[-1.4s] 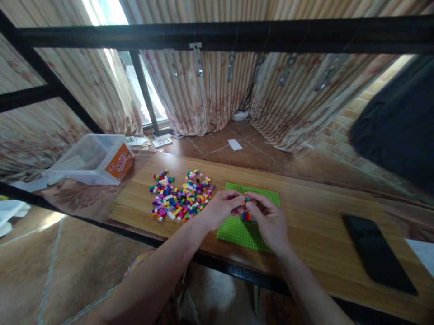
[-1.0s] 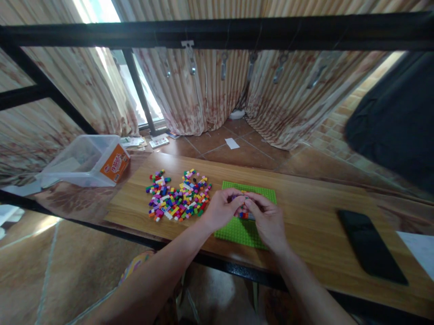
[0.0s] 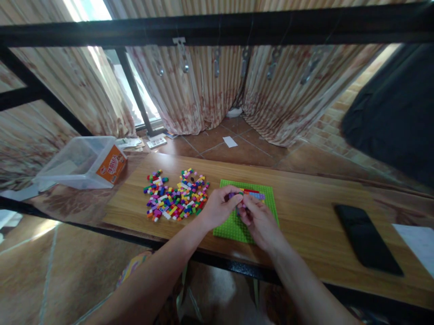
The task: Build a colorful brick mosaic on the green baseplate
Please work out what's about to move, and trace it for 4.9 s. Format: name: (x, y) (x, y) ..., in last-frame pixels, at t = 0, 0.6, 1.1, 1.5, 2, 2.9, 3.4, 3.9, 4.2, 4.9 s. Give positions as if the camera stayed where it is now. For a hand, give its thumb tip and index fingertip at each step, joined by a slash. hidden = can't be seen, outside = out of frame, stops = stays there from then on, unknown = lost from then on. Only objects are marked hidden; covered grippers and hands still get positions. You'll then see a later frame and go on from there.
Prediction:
light purple brick: (233, 195) (234, 198) (200, 191) hidden hidden hidden hidden hidden hidden (228, 192)
left hand: (244, 197)/(244, 198) (245, 202)/(247, 201) (209, 195)/(211, 200) (194, 197)/(195, 197) (171, 191)/(176, 193) (229, 196)/(234, 201) (232, 197)/(236, 202) (233, 198)/(235, 197) (233, 199)/(235, 198) (232, 201)/(238, 190)
right hand: (244, 195)/(242, 203) (242, 203)/(242, 203) (212, 197)/(214, 202) (199, 192)/(197, 194) (192, 180)/(191, 180) (257, 199)/(253, 197) (248, 198)/(247, 196) (251, 195)/(251, 189) (249, 192)/(249, 189) (249, 191)/(249, 188)

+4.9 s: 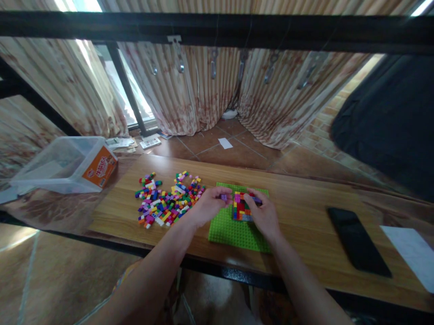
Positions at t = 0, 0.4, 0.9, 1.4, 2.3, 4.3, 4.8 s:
light purple brick: (224, 197) (231, 201) (254, 199) (266, 198) (238, 204) stops
left hand: (228, 206)/(234, 195) (236, 212)/(241, 197) (230, 211)/(237, 196) (229, 206)/(234, 205) (231, 210)/(237, 214) (229, 218)/(231, 222) (181, 192)/(191, 185)
right hand: (246, 195)/(245, 191) (237, 206)/(233, 197) (257, 204)/(251, 199) (268, 200)/(266, 198) (240, 207)/(236, 202) (241, 202)/(244, 196) (250, 200)/(249, 195)

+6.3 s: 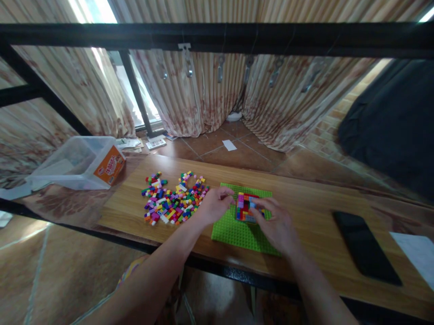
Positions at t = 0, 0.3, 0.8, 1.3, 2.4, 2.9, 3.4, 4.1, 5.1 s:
left hand: (233, 200)/(238, 198) (235, 204)/(241, 205) (235, 206)/(241, 206) (236, 206)/(242, 208) (179, 180)/(184, 181) (158, 172)/(166, 174) (174, 176)/(181, 178) (197, 175)/(197, 182) (202, 186)/(203, 187)
right hand: (252, 208)/(248, 204) (246, 209)/(244, 204) (255, 202)/(254, 198) (247, 199)/(251, 193) (256, 199)/(258, 195) (258, 199)/(259, 195) (257, 199)/(258, 195) (256, 201)/(258, 197) (264, 198)/(264, 195)

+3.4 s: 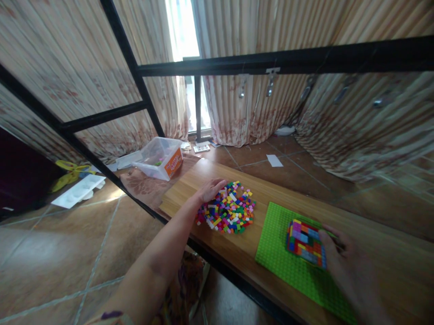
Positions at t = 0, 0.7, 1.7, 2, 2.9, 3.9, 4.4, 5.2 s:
small yellow brick: hidden hidden hidden hidden (324, 235) (311, 236) stops
left hand: (225, 181)/(229, 184) (247, 185)/(244, 192) (250, 197)/(249, 199) (257, 196)/(256, 198) (294, 221)/(296, 220) (296, 232)/(295, 229) (279, 223)/(282, 227) (250, 210)/(254, 214)
right hand: (321, 233)/(319, 227) (319, 234)/(319, 230) (334, 235)/(331, 229) (338, 234)/(333, 228) (326, 237)/(320, 236) (313, 233)/(311, 234) (316, 235)/(315, 232) (321, 234)/(318, 231)

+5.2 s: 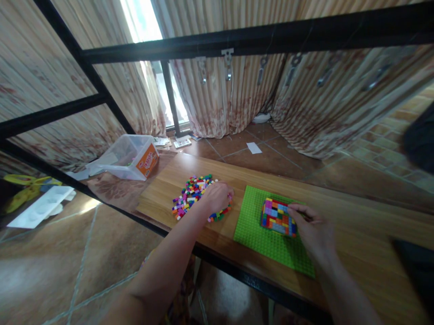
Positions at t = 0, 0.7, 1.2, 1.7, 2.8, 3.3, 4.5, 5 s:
small white brick: hidden hidden hidden hidden hidden (219, 182) (286, 218) (285, 217)
left hand: (228, 198)/(231, 201) (221, 198)/(227, 198) (201, 191)/(207, 187) (213, 192)/(208, 193) (218, 181)/(211, 186) (220, 186)/(216, 192) (292, 213)/(288, 208) (295, 211)/(287, 209)
right hand: (289, 209)/(288, 207) (289, 209)/(288, 206) (289, 209)/(287, 207) (288, 210)/(286, 207) (287, 210)/(285, 207) (292, 207)/(289, 206) (296, 214)/(292, 209) (294, 213)/(292, 208)

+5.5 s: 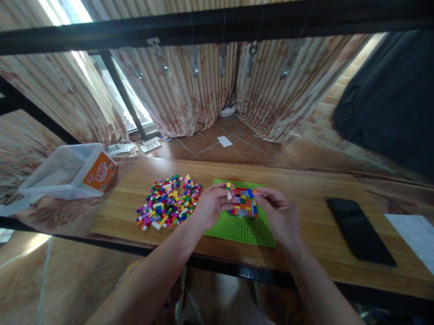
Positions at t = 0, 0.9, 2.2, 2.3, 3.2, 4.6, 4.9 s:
left hand: (231, 192)/(232, 188) (246, 198)/(244, 201) (237, 193)/(232, 199) stops
right hand: (255, 196)/(255, 192) (245, 200)/(240, 202) (248, 196)/(250, 195) (248, 197)/(251, 195) (246, 193)/(248, 194) (255, 198)/(254, 200) (251, 198)/(250, 200)

